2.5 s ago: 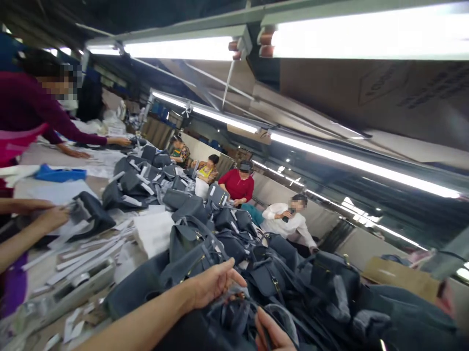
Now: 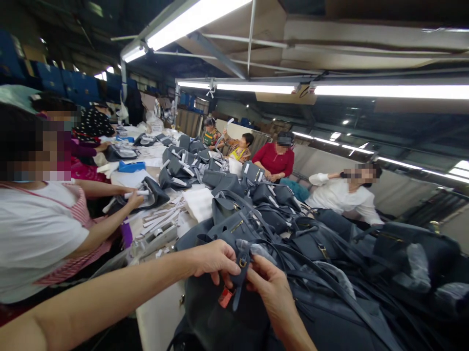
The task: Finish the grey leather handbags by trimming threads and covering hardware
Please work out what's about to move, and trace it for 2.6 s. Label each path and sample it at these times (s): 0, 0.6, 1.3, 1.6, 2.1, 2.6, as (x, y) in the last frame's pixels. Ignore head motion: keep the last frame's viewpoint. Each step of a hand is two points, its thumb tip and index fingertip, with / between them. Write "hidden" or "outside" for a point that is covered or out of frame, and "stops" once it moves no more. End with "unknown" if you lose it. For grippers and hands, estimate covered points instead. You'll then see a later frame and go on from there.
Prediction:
grey leather handbag: (224, 302) (224, 318) (231, 323) (231, 326) (233, 314) (228, 311)
left hand: (242, 277)/(236, 272) (241, 285)/(235, 274) (244, 290)/(243, 280) (242, 286)/(235, 274) (248, 290)/(238, 276) (237, 266)/(239, 276)
right hand: (240, 264)/(239, 264) (238, 277)/(241, 262) (243, 287)/(244, 261) (247, 280)/(245, 257) (244, 278)/(250, 258) (238, 295)/(245, 264)

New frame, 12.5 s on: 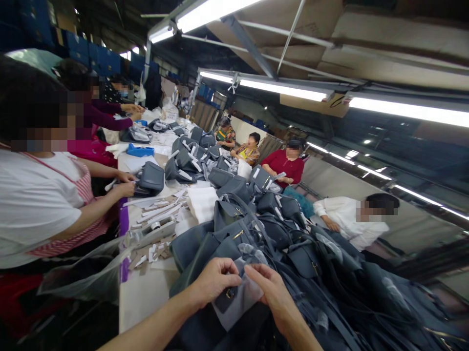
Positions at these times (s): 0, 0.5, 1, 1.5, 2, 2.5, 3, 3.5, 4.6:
grey leather handbag: (227, 288) (228, 288) (227, 282) (225, 291) (227, 289) (232, 290) (234, 289) (236, 293) (234, 295)
small translucent plastic sleeve: (238, 297) (239, 292) (240, 296) (241, 299) (249, 308) (252, 309) (259, 307) (257, 298) (244, 309)
left hand: (241, 283)/(237, 282) (233, 289)/(226, 286) (228, 290)/(228, 294) (237, 277)/(240, 283) (248, 285)/(246, 284) (252, 291)/(251, 290) (255, 289)/(251, 289) (259, 288)/(257, 290) (246, 275)/(244, 275)

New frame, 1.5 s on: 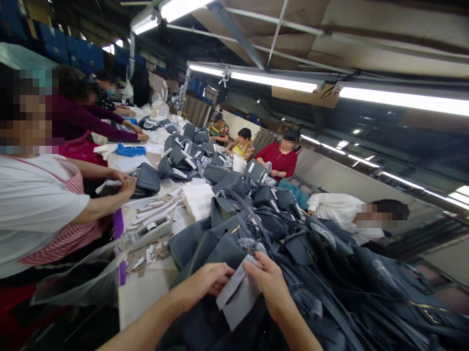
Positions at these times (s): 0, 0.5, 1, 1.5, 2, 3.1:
grey leather handbag: (224, 288) (226, 285) (231, 286) (233, 284) (235, 289) (233, 291)
small translucent plastic sleeve: (240, 294) (248, 303) (251, 303) (258, 300) (256, 292) (243, 303)
left hand: (235, 273)/(239, 279) (247, 280)/(245, 279) (251, 286)/(250, 284) (254, 284)/(250, 283) (258, 282)/(255, 284) (245, 270)/(242, 271)
right hand: (244, 262)/(244, 253) (259, 285)/(254, 287) (247, 287)/(241, 292) (261, 296)/(252, 295) (259, 288)/(257, 294) (251, 275)/(248, 275)

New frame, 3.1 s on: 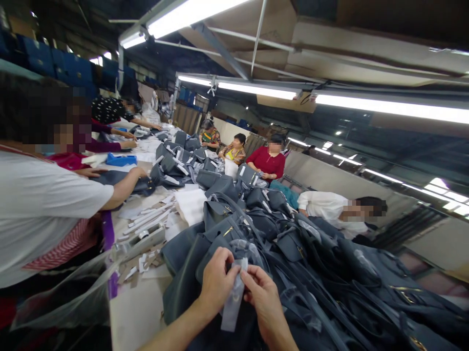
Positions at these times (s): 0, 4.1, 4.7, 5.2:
grey leather handbag: (224, 288) (234, 294) (225, 282) (224, 283)
small translucent plastic sleeve: (234, 298) (233, 290) (234, 270) (224, 304)
left hand: (235, 268)/(232, 268) (245, 267)/(240, 269) (233, 268)/(236, 271) (236, 273)/(228, 276)

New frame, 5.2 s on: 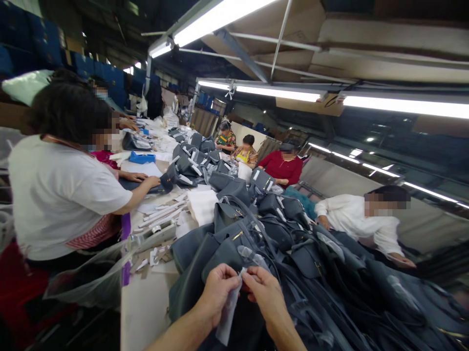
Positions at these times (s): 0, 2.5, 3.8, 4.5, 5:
grey leather handbag: (231, 288) (238, 255) stops
grey leather handbag: hidden (306, 347) outside (256, 332) (245, 343)
left hand: (244, 279)/(235, 280) (226, 313)/(219, 318) outside (201, 300)/(200, 271) (215, 274)/(210, 279)
right hand: (239, 273)/(241, 274) (334, 312)/(320, 304) (443, 256)/(395, 242) unknown

